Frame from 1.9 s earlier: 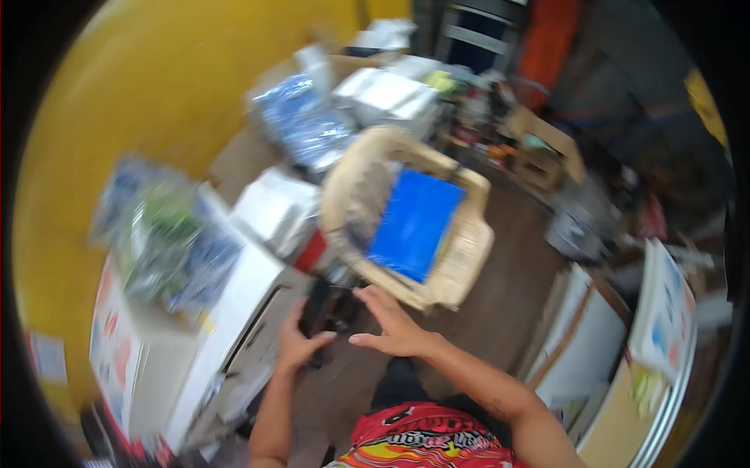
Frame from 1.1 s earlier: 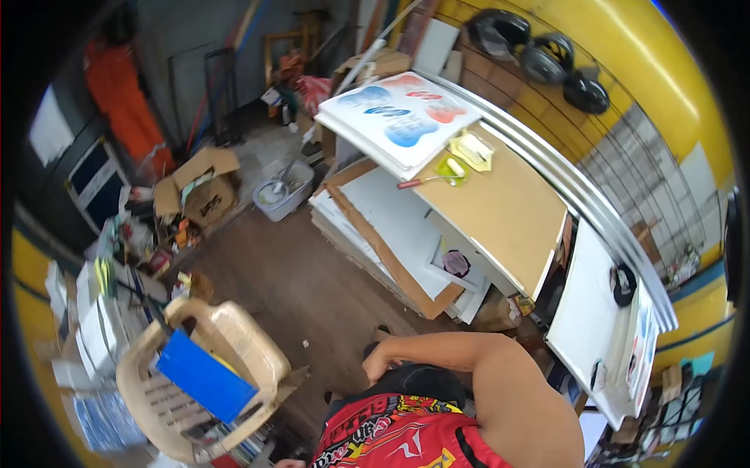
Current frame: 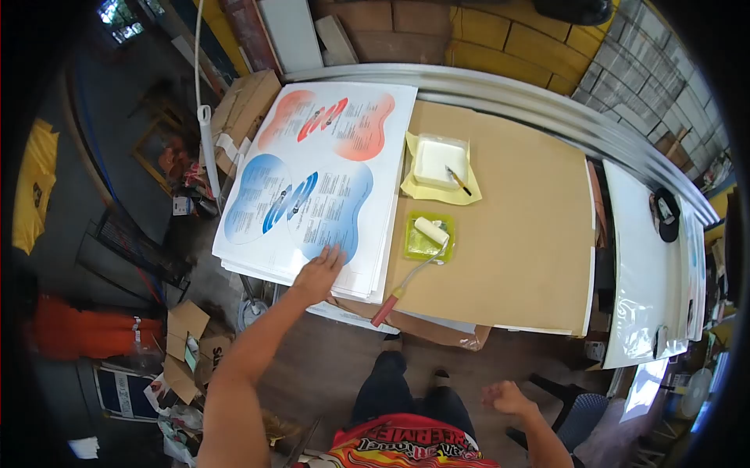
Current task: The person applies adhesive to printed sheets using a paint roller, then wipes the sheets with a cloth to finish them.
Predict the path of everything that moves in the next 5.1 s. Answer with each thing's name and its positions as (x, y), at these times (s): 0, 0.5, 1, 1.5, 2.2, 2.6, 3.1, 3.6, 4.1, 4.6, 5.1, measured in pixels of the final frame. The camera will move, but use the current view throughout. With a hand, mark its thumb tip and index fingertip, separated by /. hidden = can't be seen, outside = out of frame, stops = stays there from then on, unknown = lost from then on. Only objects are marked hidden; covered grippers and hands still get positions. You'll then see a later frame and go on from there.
large white sheet with red and blue print: (309, 164) (309, 164) (309, 164) (310, 162) (322, 122) (261, 14) (412, 127) (565, 240) (547, 245) (524, 233) (507, 230)
left hand: (329, 288)/(341, 253) (336, 297)/(346, 256) (353, 294)/(357, 261) (354, 292)/(358, 276) (254, 191)/(269, 161) unknown
right hand: (483, 403)/(485, 395) (436, 350)/(438, 338) (398, 349)/(401, 341) (402, 341)/(403, 332) (425, 313)/(422, 307) (478, 280)/(478, 256) (635, 285)/(620, 260) (635, 288)/(633, 282) (614, 266)/(613, 260) (564, 253)/(569, 222) (519, 241)/(527, 218)

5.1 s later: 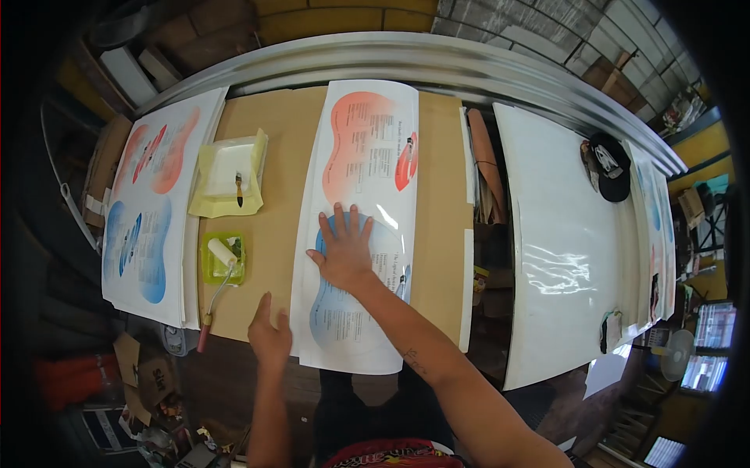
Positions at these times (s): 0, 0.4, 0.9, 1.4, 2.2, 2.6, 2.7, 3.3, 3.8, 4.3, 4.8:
large white sheet with red and blue print: (361, 216) (361, 205) (361, 207) (392, 202) (418, 209) (431, 207) (433, 207) (392, 208) (373, 209) (357, 199) (364, 208)
round beige cloth pad: (611, 331) (611, 331) (611, 331) (611, 331) (618, 320) (604, 301) (597, 299) stops
grey, pink and black cloth: (655, 297) (655, 297) (655, 297) (655, 297) (655, 297) (655, 297) (655, 297) (648, 281) (395, 298) (417, 121) (527, 300)
left hand: (294, 314)/(278, 293) (387, 330)/(364, 295) (386, 331)/(363, 299) (391, 328)/(366, 293) (393, 371)/(394, 333) (412, 364)/(400, 330) (417, 362)/(404, 329) (369, 337)/(332, 314) (357, 311)/(326, 280) (357, 310)/(324, 282) (343, 304)/(308, 284)
right hand: (312, 249)/(327, 214) (344, 242)/(361, 202) (380, 142)/(413, 117) (402, 295)/(414, 263) (622, 325)/(619, 317) (620, 309)/(615, 300) (620, 307)/(625, 302) (649, 289)/(653, 285) (392, 321)/(387, 304) (406, 135)/(410, 117) (528, 318)/(529, 297)

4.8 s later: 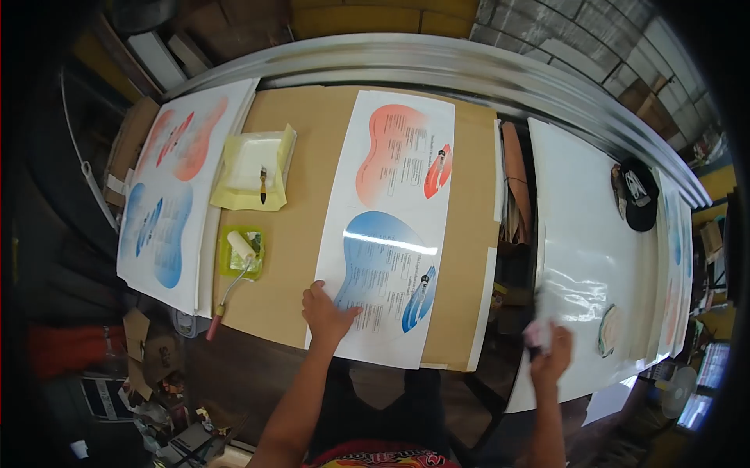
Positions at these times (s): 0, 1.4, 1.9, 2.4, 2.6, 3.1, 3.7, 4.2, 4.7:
large white sheet with red and blue print: (387, 216) (415, 229) (392, 225) (392, 225) (394, 226) (395, 225) (402, 213) stops
grey, pink and black cloth: (540, 328) (574, 328) stops
left hand: (356, 309)/(323, 286) (370, 365)/(367, 317) (348, 352)/(343, 303) (348, 355)/(342, 307) (349, 356)/(342, 309) (349, 355)/(340, 307) (280, 340)/(254, 313) (213, 330)/(205, 324) (206, 318)/(201, 309)
right hand: (538, 345)/(542, 325) (500, 317)/(510, 302) (473, 307)/(486, 297) (472, 308)/(494, 294) (472, 309)/(493, 296) (471, 309)/(491, 297) (287, 319)/(294, 315) (212, 320)/(216, 327) (215, 321)/(214, 329)

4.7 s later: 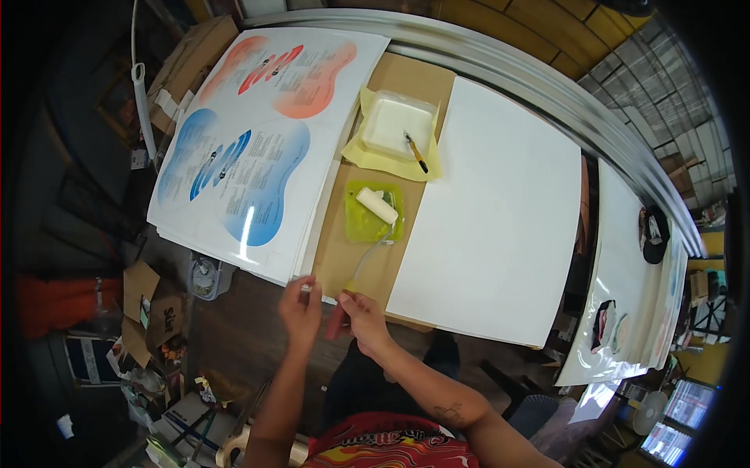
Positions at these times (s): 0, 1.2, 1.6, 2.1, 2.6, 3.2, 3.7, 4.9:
paint roller with red handle: (366, 253) (499, 248) (573, 184) (561, 146) (599, 162) (592, 153) (578, 143) (591, 175)
left hand: (320, 288)/(313, 277) (407, 267)/(393, 224) (496, 227)/(501, 190) (502, 200)/(502, 166) stops
right hand: (343, 293)/(335, 302) (507, 321)/(486, 313) (572, 226)/(577, 213) (576, 182)/(576, 172) (625, 176)/(623, 174) (621, 167)/(618, 163) (607, 156)/(605, 152) (600, 204)/(600, 194)

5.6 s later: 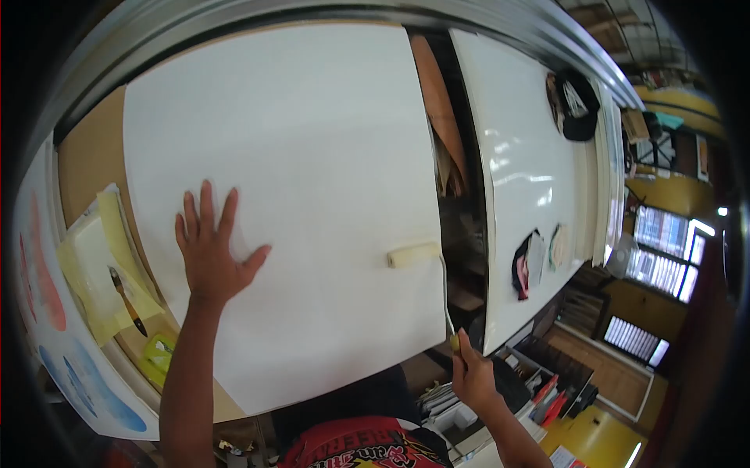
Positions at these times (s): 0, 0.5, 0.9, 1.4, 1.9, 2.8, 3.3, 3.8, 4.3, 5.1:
paint roller with red handle: (445, 295) (424, 204) (410, 209) (359, 164) (380, 320) (413, 404) (397, 341) (390, 357) (386, 378) (93, 324)
right hand: (457, 358)/(463, 330) (442, 269)/(445, 245) (427, 275)/(432, 243) (390, 236)/(389, 207) (399, 378)/(403, 348) (427, 449)/(434, 430) (406, 390)/(414, 366) (401, 398)/(410, 375) (399, 415)/(403, 397) (133, 352)/(135, 338)

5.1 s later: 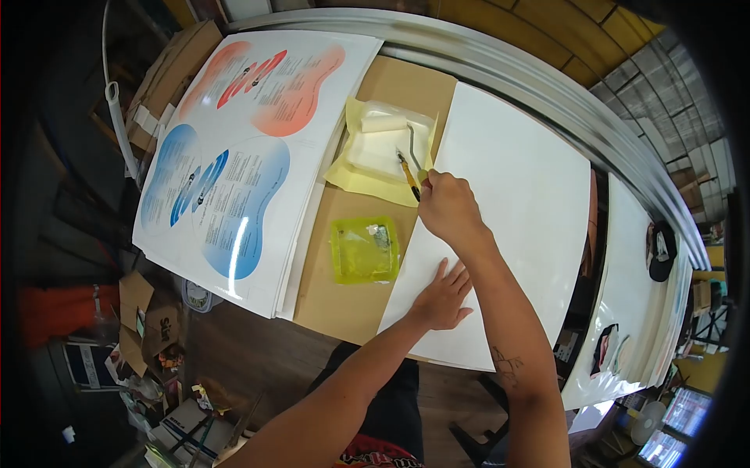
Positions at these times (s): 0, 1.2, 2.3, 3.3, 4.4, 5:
paint roller with red handle: (411, 150) (430, 178) (429, 179) (439, 161) (427, 154) (430, 153)
small paintbrush: (408, 174) (408, 174) (408, 174) (408, 174) (390, 144) (390, 158)
left hand: (470, 310)/(473, 274) (472, 312)/(474, 281) (472, 304)/(481, 279) (468, 302)/(466, 286) (397, 164)/(406, 176) (394, 180)/(402, 192)
right hand: (430, 191)/(430, 190) (454, 239)/(456, 225) (448, 251)/(453, 215) (475, 236)/(470, 202) (474, 224)/(461, 191) (478, 224)/(466, 191)

